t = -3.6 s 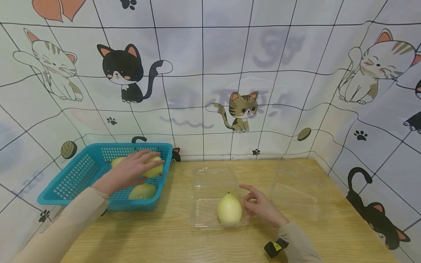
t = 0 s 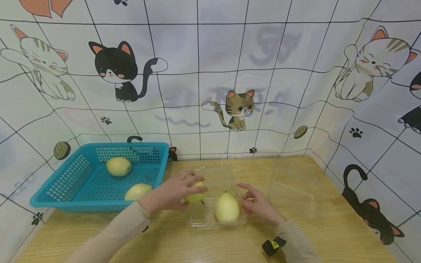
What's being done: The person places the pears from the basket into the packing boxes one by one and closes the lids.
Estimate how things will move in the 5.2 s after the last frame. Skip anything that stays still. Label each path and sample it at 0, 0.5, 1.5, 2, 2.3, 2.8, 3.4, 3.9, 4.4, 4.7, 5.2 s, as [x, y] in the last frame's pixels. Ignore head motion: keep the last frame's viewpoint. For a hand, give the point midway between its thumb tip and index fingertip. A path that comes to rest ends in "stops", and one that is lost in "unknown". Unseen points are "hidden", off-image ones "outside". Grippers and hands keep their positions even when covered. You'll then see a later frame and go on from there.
pale yellow pear: [194, 191] [201, 198] [205, 205] [205, 207] [205, 208] [204, 208] [204, 208] stops
left hand: [199, 197] [207, 204] [213, 212] [210, 213] [211, 213] [214, 208] [212, 211] [212, 210] [207, 196] [204, 194] [197, 186]

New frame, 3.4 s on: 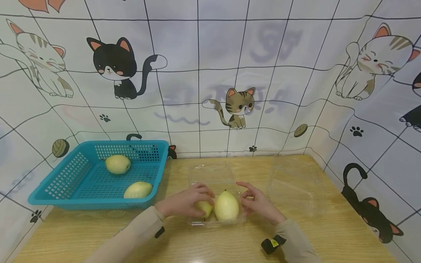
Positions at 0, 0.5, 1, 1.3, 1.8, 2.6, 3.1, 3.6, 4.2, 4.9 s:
left hand: [211, 210] [211, 208] [207, 195] [204, 193] [196, 185] [189, 181] [189, 178] [190, 174] [192, 171] [193, 167]
right hand: [241, 192] [241, 192] [241, 191] [241, 191] [243, 191] [242, 184] [240, 177] [238, 175] stops

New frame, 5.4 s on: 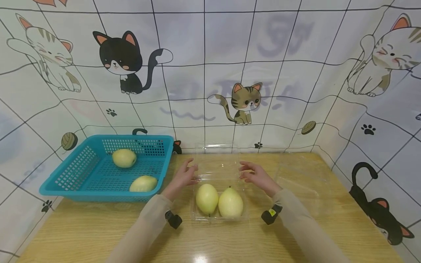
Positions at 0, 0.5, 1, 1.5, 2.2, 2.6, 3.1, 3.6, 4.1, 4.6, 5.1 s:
clear plastic clamshell box: [219, 189] [219, 188] [219, 187] [219, 187] [219, 188] [219, 188] [219, 190] [219, 192] [219, 197] stops
left hand: [197, 162] [197, 163] [197, 164] [197, 165] [197, 168] [196, 170] [196, 173] [194, 176] [190, 177] [191, 181] [191, 186]
right hand: [244, 168] [244, 167] [244, 168] [246, 169] [246, 171] [247, 174] [248, 176] [249, 180] [250, 184] [250, 192] [249, 198]

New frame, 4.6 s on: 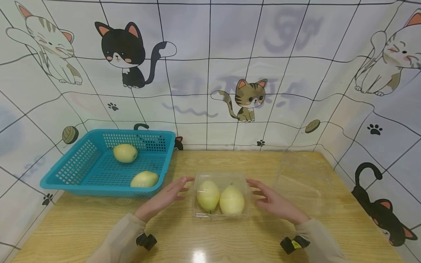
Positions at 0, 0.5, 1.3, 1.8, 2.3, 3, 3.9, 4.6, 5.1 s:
left hand: [193, 178] [193, 183] [197, 195] stops

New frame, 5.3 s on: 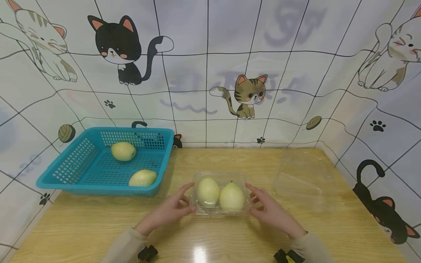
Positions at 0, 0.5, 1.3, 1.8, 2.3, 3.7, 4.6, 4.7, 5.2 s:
pale yellow pear: [209, 193] [209, 193] [209, 192] [208, 191] [208, 186] [209, 169] [209, 158] [209, 157] [209, 151]
clear plastic clamshell box: [220, 194] [220, 194] [220, 194] [220, 192] [220, 188] [219, 171] [218, 160] [218, 159] [218, 153]
pale yellow pear: [232, 197] [232, 197] [231, 197] [231, 195] [230, 191] [228, 173] [227, 163] [227, 162] [226, 155]
right hand: [249, 196] [243, 199] [235, 195] [233, 193] [233, 189] [231, 170] [230, 157] [230, 156] [229, 150]

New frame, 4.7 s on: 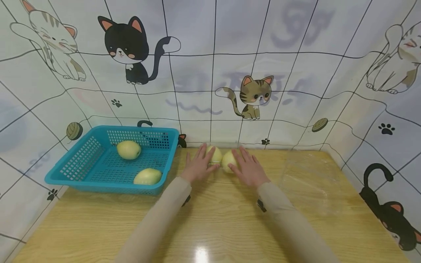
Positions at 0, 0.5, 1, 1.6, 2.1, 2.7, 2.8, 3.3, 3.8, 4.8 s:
right hand: [234, 157] [233, 151] [233, 150] [233, 151] [243, 161] [266, 176] [273, 176] [301, 181] [313, 190] [340, 190]

